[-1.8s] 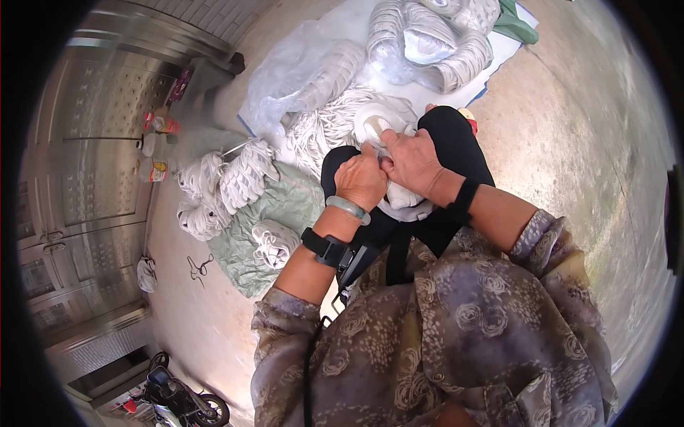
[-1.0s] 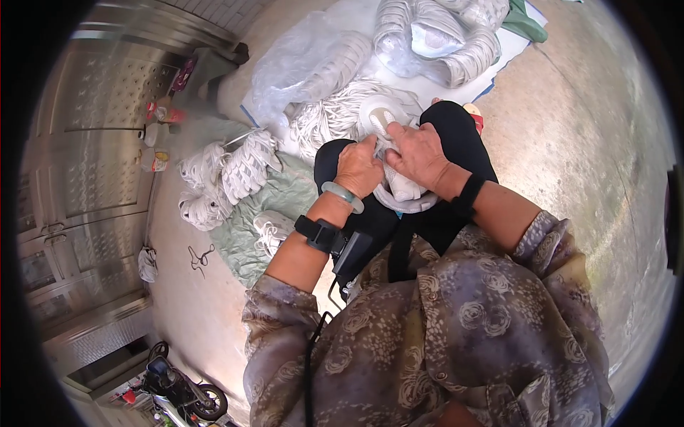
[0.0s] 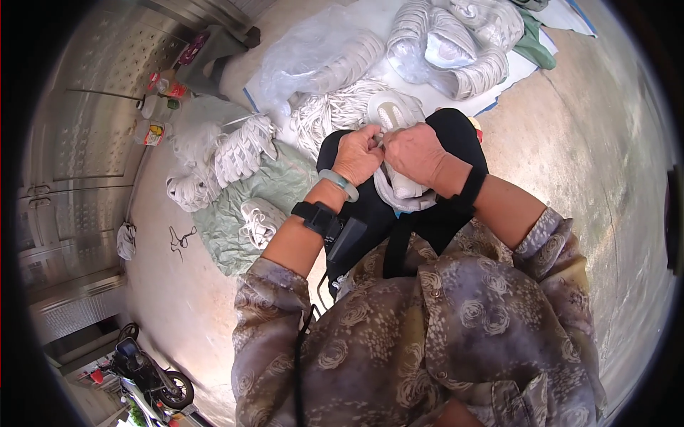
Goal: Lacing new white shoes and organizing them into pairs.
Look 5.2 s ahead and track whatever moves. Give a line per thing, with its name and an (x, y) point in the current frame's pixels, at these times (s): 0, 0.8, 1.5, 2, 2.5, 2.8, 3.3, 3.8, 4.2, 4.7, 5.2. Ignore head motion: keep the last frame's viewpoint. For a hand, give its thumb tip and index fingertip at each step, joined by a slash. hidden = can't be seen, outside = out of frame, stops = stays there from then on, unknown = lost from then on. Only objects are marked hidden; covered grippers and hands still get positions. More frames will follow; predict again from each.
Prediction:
white shoelace: (382, 139) (415, 147) (423, 164) (428, 166) (402, 154) (406, 159) (412, 149) (414, 142) (414, 146) (423, 146) (408, 143)
left hand: (379, 149)/(382, 132) (381, 148)/(379, 135) (383, 145)/(389, 117) (395, 159)/(378, 131) (379, 165)/(369, 143) (383, 162)/(373, 145) (402, 146)/(366, 109) (407, 150)/(371, 108) (403, 155)/(381, 110) (409, 151)/(406, 148) (396, 146)/(394, 142)
right hand: (395, 152)/(397, 151) (456, 162)/(460, 155) (510, 215)/(509, 215) (518, 225)/(518, 226) (425, 169)/(429, 162) (444, 184)/(441, 177) (414, 171)/(423, 136) (420, 149)/(424, 139) (429, 151)/(421, 149) (432, 155)/(425, 154) (407, 149)/(411, 141)

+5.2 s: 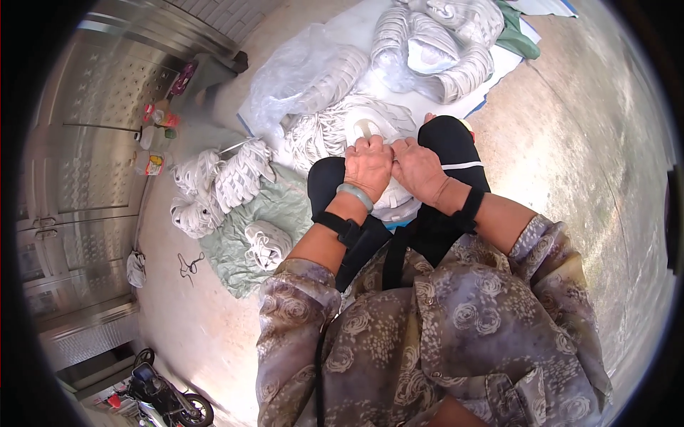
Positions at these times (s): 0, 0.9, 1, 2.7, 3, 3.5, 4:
white shoelace: (395, 156) (352, 162) (348, 166) (396, 158) (403, 158) (402, 146) (362, 167)
left hand: (385, 160)/(383, 156) (126, 254)/(145, 260) (138, 265)/(154, 267) (325, 159)/(329, 157) (369, 152)/(375, 150) (400, 160)/(406, 162) (426, 167)/(408, 115)
right hand: (395, 162)/(398, 153) (405, 162)/(411, 152) (407, 162)/(414, 151) (637, 83)/(628, 67) (442, 119)/(433, 122) (403, 149)/(398, 153) (412, 155)/(410, 147)

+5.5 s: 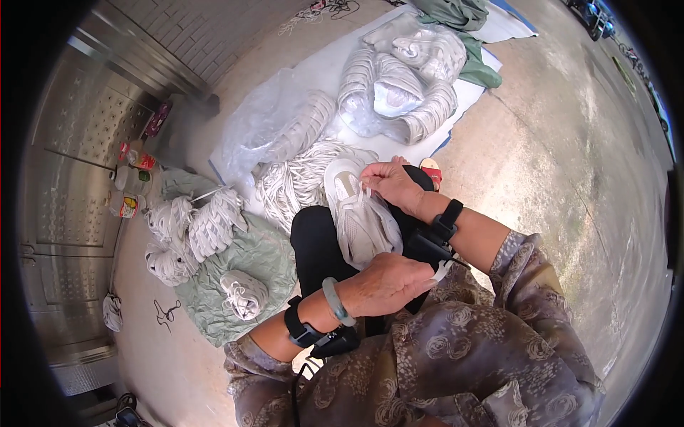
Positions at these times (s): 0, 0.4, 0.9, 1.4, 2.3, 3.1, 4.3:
white shoelace: (369, 219) (370, 219) (363, 222) (365, 221) (367, 243) (375, 236) (360, 209)
left hand: (429, 285)/(416, 283) (427, 278)/(412, 277) (439, 279)/(426, 280) (441, 279)/(425, 280) (426, 344)/(435, 332) (441, 338)/(445, 329) (325, 235)/(325, 213)
right hand: (362, 182)/(360, 186) (360, 183)/(366, 191) (370, 200)/(371, 195) (343, 185)/(356, 188) (358, 185)/(373, 194) (379, 236)/(365, 218) (404, 214)/(389, 198)

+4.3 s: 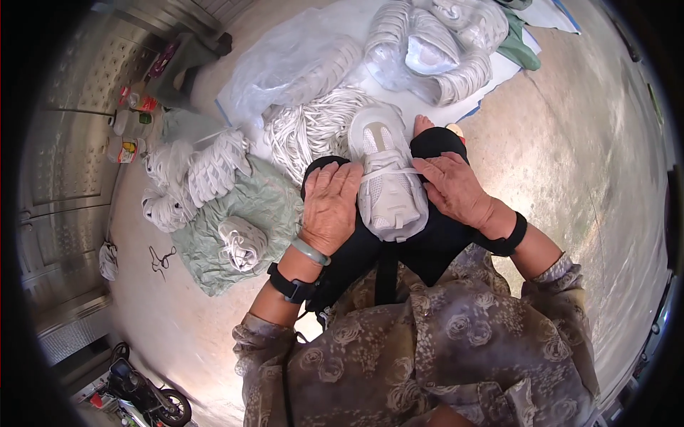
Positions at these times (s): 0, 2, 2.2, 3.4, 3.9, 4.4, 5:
left hand: (343, 194)/(347, 171) (154, 300)/(154, 304) (132, 299)/(136, 303) (340, 172)/(357, 183) (360, 182)/(377, 202) (330, 180)/(350, 188) (349, 191)/(357, 192)

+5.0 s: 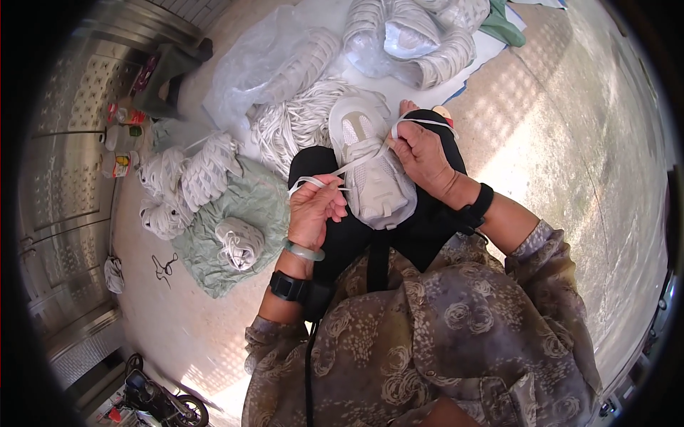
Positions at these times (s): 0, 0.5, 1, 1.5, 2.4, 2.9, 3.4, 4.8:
white shoelace: (363, 158) (362, 157) (356, 158) (357, 152) (348, 156) (347, 156) (348, 149) (379, 165)
left hand: (331, 182)/(339, 183) (341, 179)/(343, 176) (338, 161)/(337, 158) (343, 152)/(341, 152) (349, 184)/(337, 166) (352, 181)/(341, 173) (353, 170)/(351, 153) (361, 175)/(356, 177)
right hand: (395, 141)/(402, 139) (391, 147)/(396, 143) (385, 166)/(381, 162) (381, 159)/(370, 144) (361, 174)/(367, 167) (360, 176)/(368, 167) (370, 169)/(370, 166) (402, 180)/(399, 170)

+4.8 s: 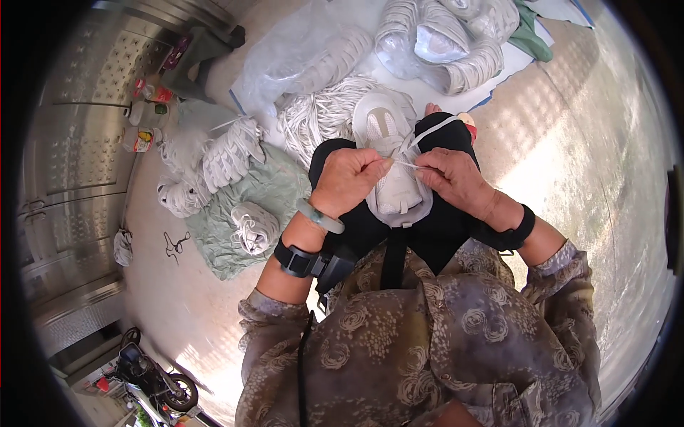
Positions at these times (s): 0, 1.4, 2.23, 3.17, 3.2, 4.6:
white sneaker upper: (392, 162) (392, 159) (385, 153) (361, 127) (355, 133) (390, 153)
white shoelace: (402, 159) (414, 157) (396, 136) (443, 152) (440, 154) (400, 142)
left hand: (384, 166)/(379, 168) (399, 166)/(398, 160) (389, 146)/(385, 136) (324, 129)/(322, 132) (316, 137)/(315, 140) (378, 152)/(366, 159)
right hand: (423, 176)/(421, 166) (417, 177)/(419, 149) (405, 149)/(399, 137) (379, 155)/(379, 143) (377, 157)/(377, 145) (430, 126)/(429, 121)

